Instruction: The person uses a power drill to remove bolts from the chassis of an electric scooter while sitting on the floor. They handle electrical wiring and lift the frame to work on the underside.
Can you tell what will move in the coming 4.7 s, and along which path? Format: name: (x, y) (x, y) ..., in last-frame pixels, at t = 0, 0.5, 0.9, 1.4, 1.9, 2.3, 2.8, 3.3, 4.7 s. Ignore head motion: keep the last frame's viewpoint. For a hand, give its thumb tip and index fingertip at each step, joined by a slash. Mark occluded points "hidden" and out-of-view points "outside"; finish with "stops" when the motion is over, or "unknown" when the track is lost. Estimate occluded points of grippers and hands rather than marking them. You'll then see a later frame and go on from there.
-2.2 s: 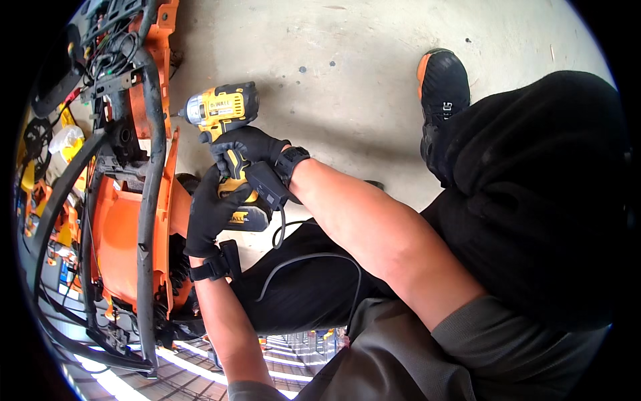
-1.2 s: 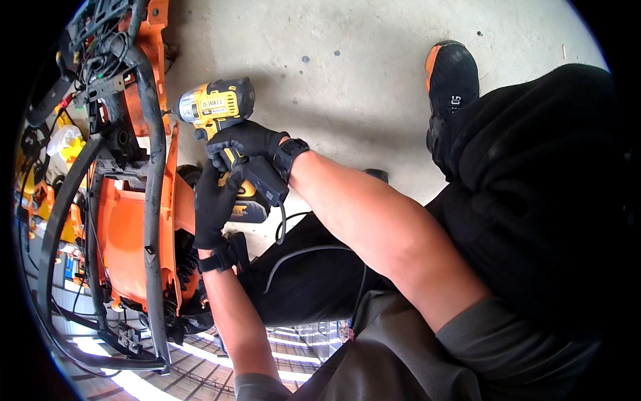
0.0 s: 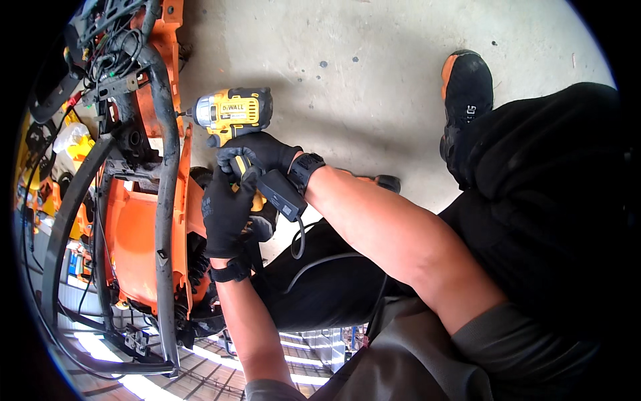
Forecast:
yellow DeWalt cordless drill: (237, 148) (242, 149) (244, 149) (247, 145) (254, 143) (261, 135) (265, 128) (293, 105) (277, 59)
left hand: (256, 173)/(237, 168) (256, 173)/(236, 173) (262, 171)/(237, 177) (263, 171)/(240, 173) (209, 148)/(209, 137) (191, 121)/(197, 103) (190, 118)/(193, 98) (219, 103)/(220, 101) (226, 130)/(232, 115)
right hand: (221, 158)/(218, 158) (224, 152)/(214, 144) (227, 151)/(220, 142) (233, 147)/(223, 138) (238, 139)/(226, 133) (242, 134)/(237, 134) (249, 134)/(247, 133) (277, 98)/(262, 89) (262, 33)/(245, 26)

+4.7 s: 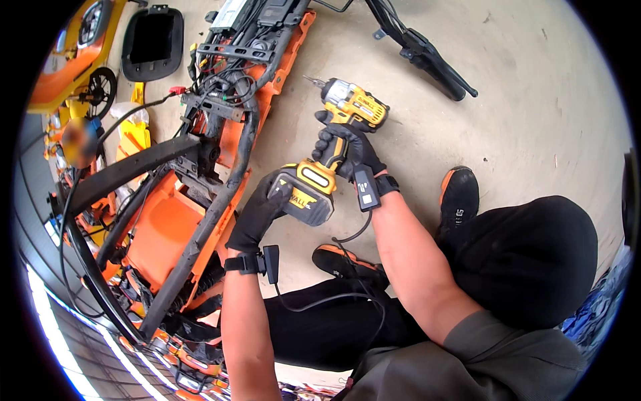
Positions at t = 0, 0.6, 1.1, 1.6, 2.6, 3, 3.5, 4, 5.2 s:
yellow DeWalt cordless drill: (335, 148) (313, 149) (311, 149) (311, 148) (316, 148) (318, 150) (320, 150) (347, 152) (383, 150)
left hand: (286, 184)/(289, 177) (273, 188)/(274, 179) (268, 188)/(271, 183) (267, 187)/(272, 182) (278, 187)/(283, 176) (279, 189)/(283, 177) (282, 190)/(285, 177) (286, 161)/(287, 159) (339, 128)/(338, 126)
right hand: (331, 127)/(319, 116) (309, 126)/(298, 119) (308, 126)/(295, 121) (309, 124)/(295, 120) (313, 127)/(302, 120) (313, 130)/(306, 124) (315, 129)/(305, 123) (345, 135)/(333, 125) (380, 135)/(368, 127)

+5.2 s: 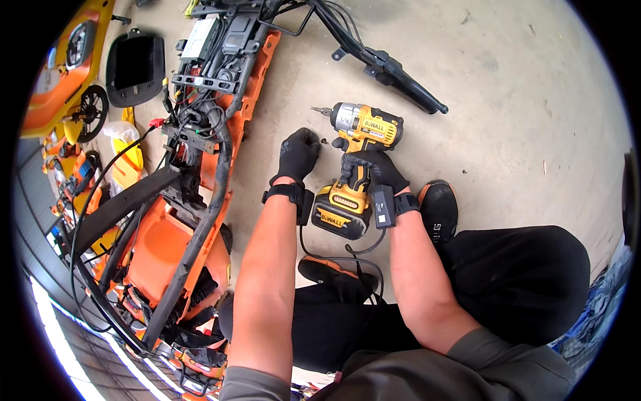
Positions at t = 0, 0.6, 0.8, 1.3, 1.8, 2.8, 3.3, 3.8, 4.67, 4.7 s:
yellow DeWalt cordless drill: (356, 168) (331, 130) (312, 115) (300, 105) (301, 105) (296, 91) (299, 97) (302, 99) (328, 152) (330, 153)
left hand: (317, 143)/(316, 140) (269, 161)/(278, 158) (257, 154)/(263, 144) (254, 152)/(260, 142) (255, 152)/(260, 142) (232, 134)/(245, 125) (244, 143)/(252, 141) (250, 146)/(256, 140) (315, 196)/(316, 183) (319, 198)/(319, 183)
right hand: (351, 154)/(341, 145) (330, 109)/(321, 99) (314, 92)/(306, 85) (302, 86)/(291, 79) (303, 85)/(292, 79) (302, 72)/(290, 72) (305, 78)/(295, 77) (310, 81)/(303, 80) (323, 134)/(315, 129) (324, 137)/(316, 132)

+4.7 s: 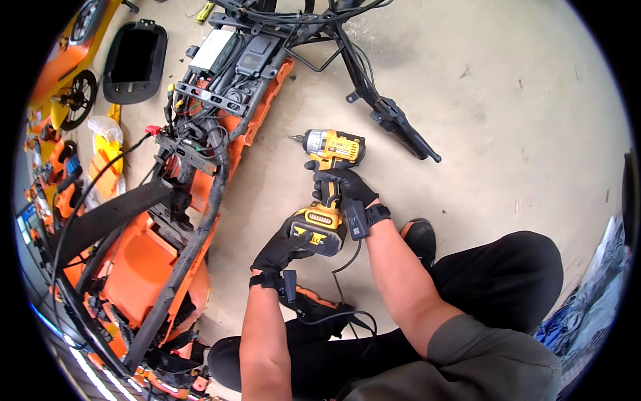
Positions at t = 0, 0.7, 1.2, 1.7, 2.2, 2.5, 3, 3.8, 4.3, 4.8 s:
yellow DeWalt cordless drill: (327, 188) (314, 197) stops
black scooter handlebar with cables: (335, 32) (314, 22) (318, 18) (269, 21) hidden hidden hidden hidden (63, 65) hidden
left hand: (309, 231)/(307, 215) (320, 223)/(309, 225) (313, 206)/(301, 203) (318, 190)/(307, 170) (44, 166)/(94, 61) unknown
right hand: (320, 172)/(311, 165) (342, 97)/(365, 89) (359, 68)/(374, 51) (368, 87)/(377, 67) (68, 112)/(105, 51) unknown

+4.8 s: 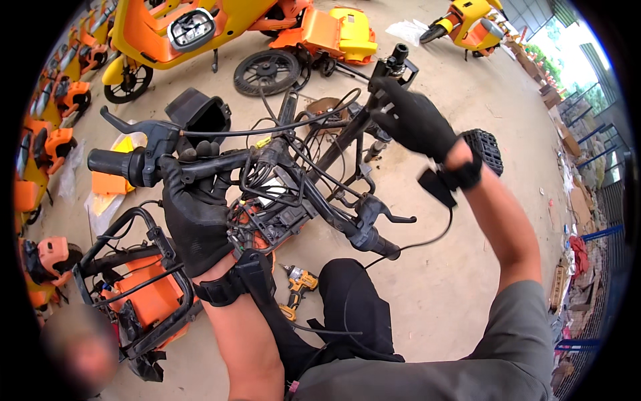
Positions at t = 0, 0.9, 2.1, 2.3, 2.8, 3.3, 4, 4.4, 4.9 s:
black scooter handlebar with cables: (268, 158) (308, 172) (423, 198) (425, 202) (417, 107) outside outside outside outside
left hand: (169, 163)/(195, 152) (180, 148)/(210, 135) (321, 133)/(328, 87) (431, 167)/(452, 152) (339, 85)/(345, 74) (406, 42)/(406, 23) (401, 25)/(396, 14) (403, 28)/(401, 19) (418, 24)/(417, 16)
right hand: (378, 118)/(381, 94) (384, 283)/(400, 255) (509, 278)/(523, 255) (517, 287)/(532, 261) (568, 246)/(584, 215) unknown

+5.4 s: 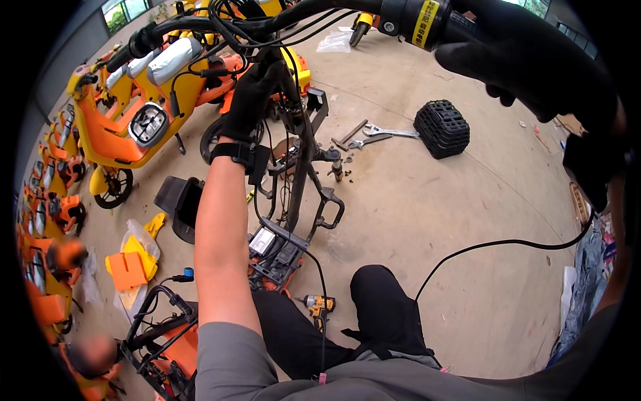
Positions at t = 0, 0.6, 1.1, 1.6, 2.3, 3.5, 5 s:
left hand: (278, 66)/(283, 67) (261, 92)/(246, 80) (222, 226)/(205, 206) (202, 330)/(184, 324) (191, 318)/(186, 320) (260, 353)/(252, 351) (206, 390)/(209, 389)
right hand: (440, 77)/(468, 44) (553, 97)/(555, 84) (469, 253)/(478, 232) (393, 242)/(390, 231) (378, 235)/(374, 230) (296, 278)/(297, 280) (270, 295)/(272, 300)

